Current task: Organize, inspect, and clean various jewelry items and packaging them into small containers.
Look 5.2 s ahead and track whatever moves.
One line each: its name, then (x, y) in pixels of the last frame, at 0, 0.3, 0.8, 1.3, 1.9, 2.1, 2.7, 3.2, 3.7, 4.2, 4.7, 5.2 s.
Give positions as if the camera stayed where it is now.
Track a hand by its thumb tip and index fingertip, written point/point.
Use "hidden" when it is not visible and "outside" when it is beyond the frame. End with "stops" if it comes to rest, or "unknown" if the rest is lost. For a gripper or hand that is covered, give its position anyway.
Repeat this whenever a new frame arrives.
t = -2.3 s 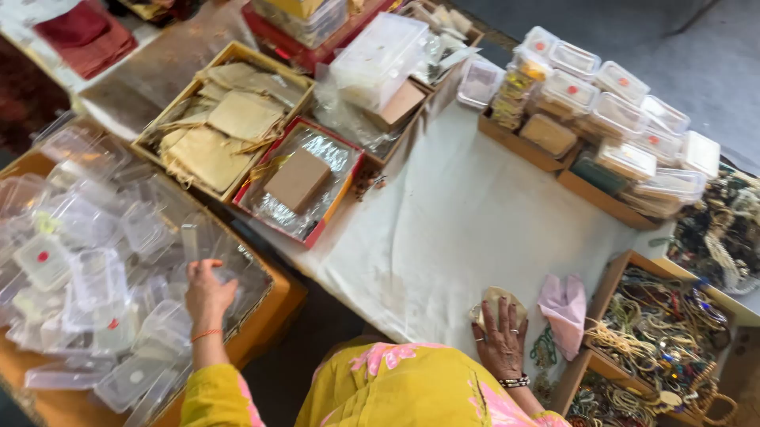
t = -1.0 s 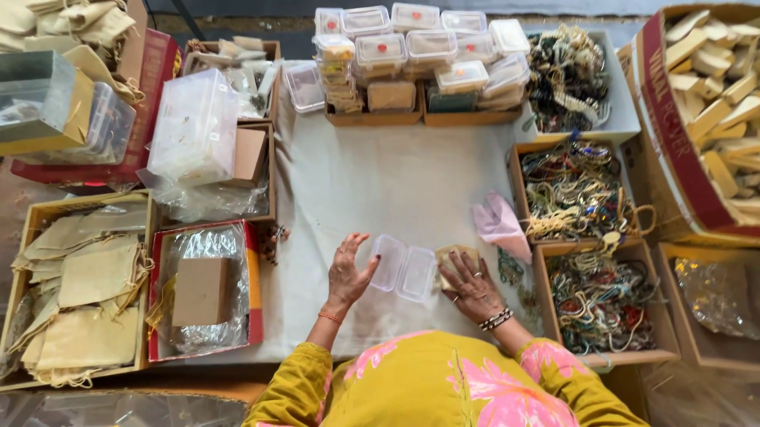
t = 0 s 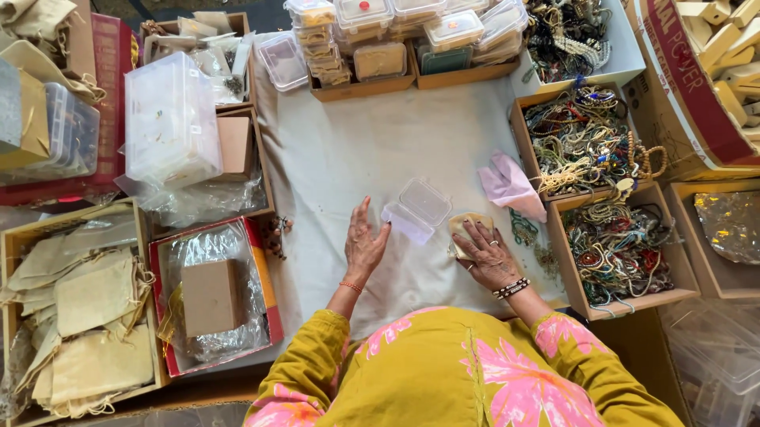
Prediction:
small clear plastic hinged container: (416, 212) (420, 214) (416, 207) (428, 204) (430, 205) (427, 200) (427, 199) (426, 202) (426, 200) (424, 200) (428, 209) (436, 219)
cream cloth drawstring pouch: (470, 232) (470, 233) (467, 228) (430, 232) (422, 229) (422, 227) (424, 223) (421, 224) (425, 225) (425, 226) (423, 226) (431, 228)
left hand: (387, 224)/(365, 199) (393, 221)/(389, 220) (401, 241)/(398, 235) (412, 248)/(403, 222) (412, 249)/(409, 225) (415, 251)/(416, 235) (420, 246)/(415, 240) (418, 244)/(411, 240) (418, 241)/(418, 215) (417, 238)/(417, 222) (418, 240)/(386, 194) (417, 242)/(414, 221)
right hand: (459, 263)/(454, 235) (459, 266)/(454, 236) (482, 245)/(467, 226) (440, 234)/(435, 220) (434, 232)/(438, 213) (433, 230)/(440, 207) (443, 242)/(445, 236) (435, 238)/(442, 234) (435, 236)/(435, 216) (436, 228)/(437, 223) (437, 230)/(451, 211) (448, 231)/(450, 222)

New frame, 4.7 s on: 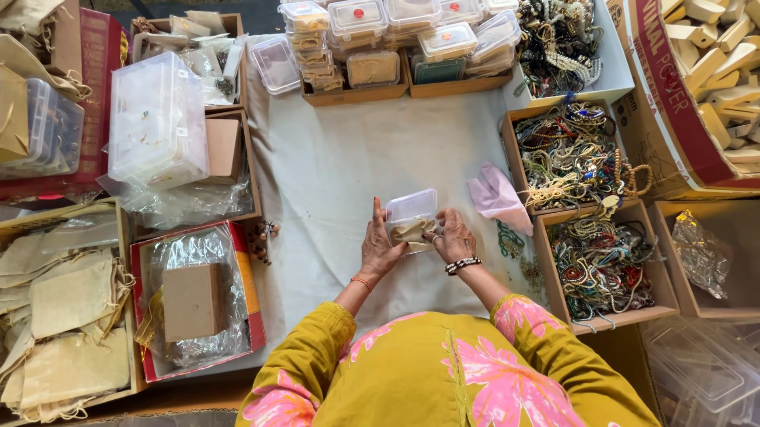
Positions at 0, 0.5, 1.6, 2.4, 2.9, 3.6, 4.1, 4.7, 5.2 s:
small clear plastic hinged container: (412, 217) (420, 228) stops
left hand: (406, 245)/(375, 197) (405, 246)/(403, 225) stops
right hand: (425, 235)/(440, 216) (436, 236)/(439, 227) (442, 242)/(443, 239) (443, 244)/(438, 250) (436, 250)/(430, 240) (430, 268)/(427, 246) (408, 263)/(421, 240) (421, 275)/(428, 239) (448, 248)/(447, 223)

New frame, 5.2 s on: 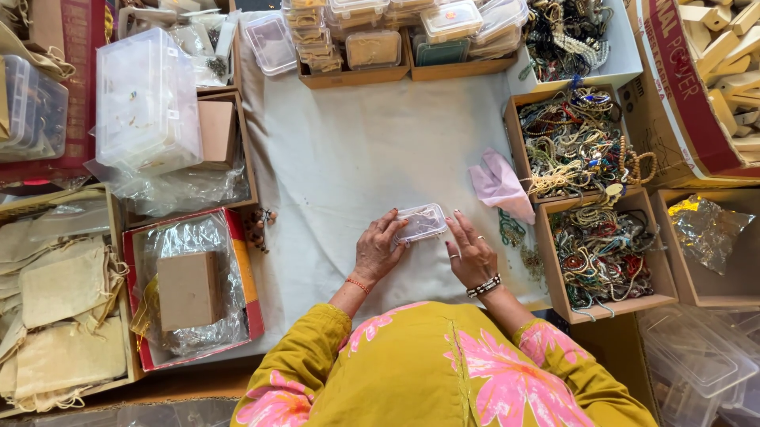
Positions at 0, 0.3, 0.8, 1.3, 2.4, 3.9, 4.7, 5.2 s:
small clear plastic hinged container: (419, 223) (418, 224) (419, 225) (419, 237) (425, 230) (427, 228) (422, 250) (440, 222)
cream cloth drawstring pouch: (419, 224) (418, 225) (419, 227) (420, 239) hidden hidden (422, 253) (439, 224)
left hand: (403, 245)/(404, 224) (403, 247)/(405, 223) (402, 249)/(406, 222) (403, 241)/(403, 223) (412, 235)/(415, 218) (414, 235)/(417, 217) (411, 265)/(406, 249) (413, 237)/(399, 213)
right hand: (449, 244)/(448, 218) (438, 249)/(435, 223) (437, 249)/(435, 224) (437, 250)/(438, 224) (435, 241)/(436, 220) (437, 238)/(439, 215) (455, 238)/(444, 236) (468, 222)/(468, 210)

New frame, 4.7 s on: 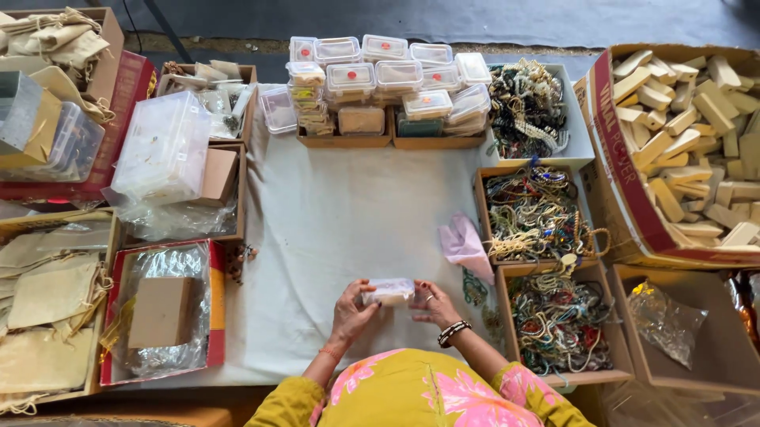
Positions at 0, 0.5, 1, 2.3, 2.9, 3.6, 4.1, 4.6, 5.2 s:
small clear plastic hinged container: (389, 292) (411, 268) (453, 133) (433, 49) stops
cream cloth drawstring pouch: (389, 295) (411, 270) (453, 135) hidden hidden hidden hidden hidden hidden
pink cloth: (465, 247) (465, 247) (465, 247) (465, 247) (454, 240) (470, 259) (428, 303) stops
cream bead necklace with blue beads: (513, 243) (513, 243) (513, 243) (513, 243) (513, 243) (513, 243) (513, 243) (521, 242) (626, 244)
left hand: (377, 304)/(373, 289) (380, 277)/(370, 253) (366, 269)/(360, 248) stops
right hand: (423, 284)/(415, 282) (437, 270)/(439, 259) (482, 137)/(485, 129) (447, 165)/(443, 156) (461, 254)/(448, 244) (483, 244)/(482, 232) (452, 289)/(452, 271) (545, 245)/(553, 231) (707, 245)/(712, 230)

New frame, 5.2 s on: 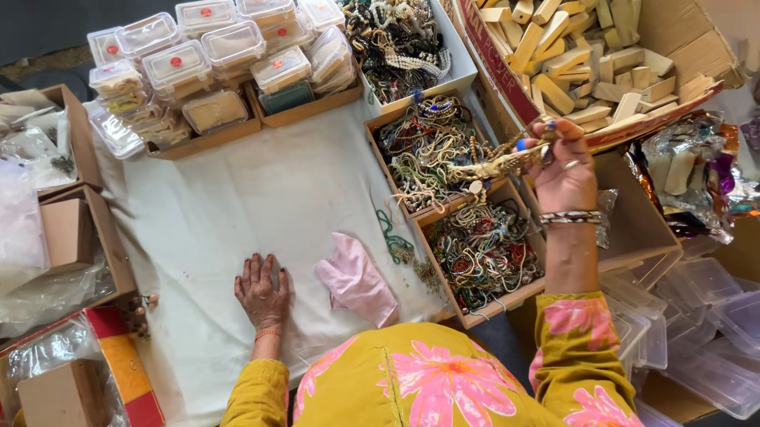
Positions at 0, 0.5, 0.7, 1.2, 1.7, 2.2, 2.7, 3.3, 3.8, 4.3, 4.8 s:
cream bead necklace with blue beads: (496, 163) (494, 162) (488, 180) (465, 180) (428, 190) stops
small beige bead bundle: hidden hidden hidden hidden hidden hidden hidden hidden hidden (492, 211) (473, 216)
right hand: (562, 140)/(562, 123) (551, 150)/(538, 127) (533, 152)/(539, 131) (503, 156)/(503, 144) (451, 183)/(437, 168) (465, 203)/(460, 191) (462, 252)/(460, 225) (476, 254)/(480, 246) (444, 247)/(448, 237) (506, 205)/(497, 207) (495, 219)/(487, 209)

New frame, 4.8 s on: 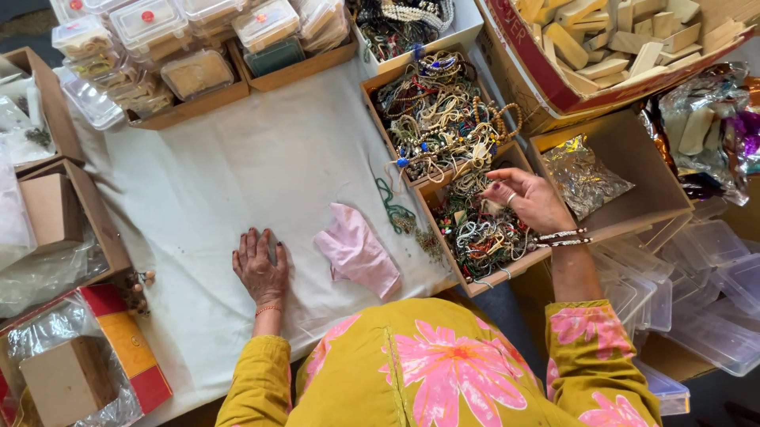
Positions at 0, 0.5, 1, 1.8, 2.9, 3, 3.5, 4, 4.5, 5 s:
grey-white bead strand: hidden hidden hidden (503, 210) (489, 214) (493, 215) (486, 225) (485, 223) (484, 221) hidden
dark bead strand: hidden hidden hidden hidden hidden hidden hidden (490, 229) (535, 195) (574, 189)
right hand: (496, 188)/(488, 178) (481, 206)/(497, 181) (474, 219)/(470, 214) (515, 199)/(516, 190) (503, 221)/(491, 208) (514, 210)/(508, 198) (481, 227)/(488, 227) (477, 231)/(478, 229) (557, 176)/(549, 177) (644, 219)/(628, 174)

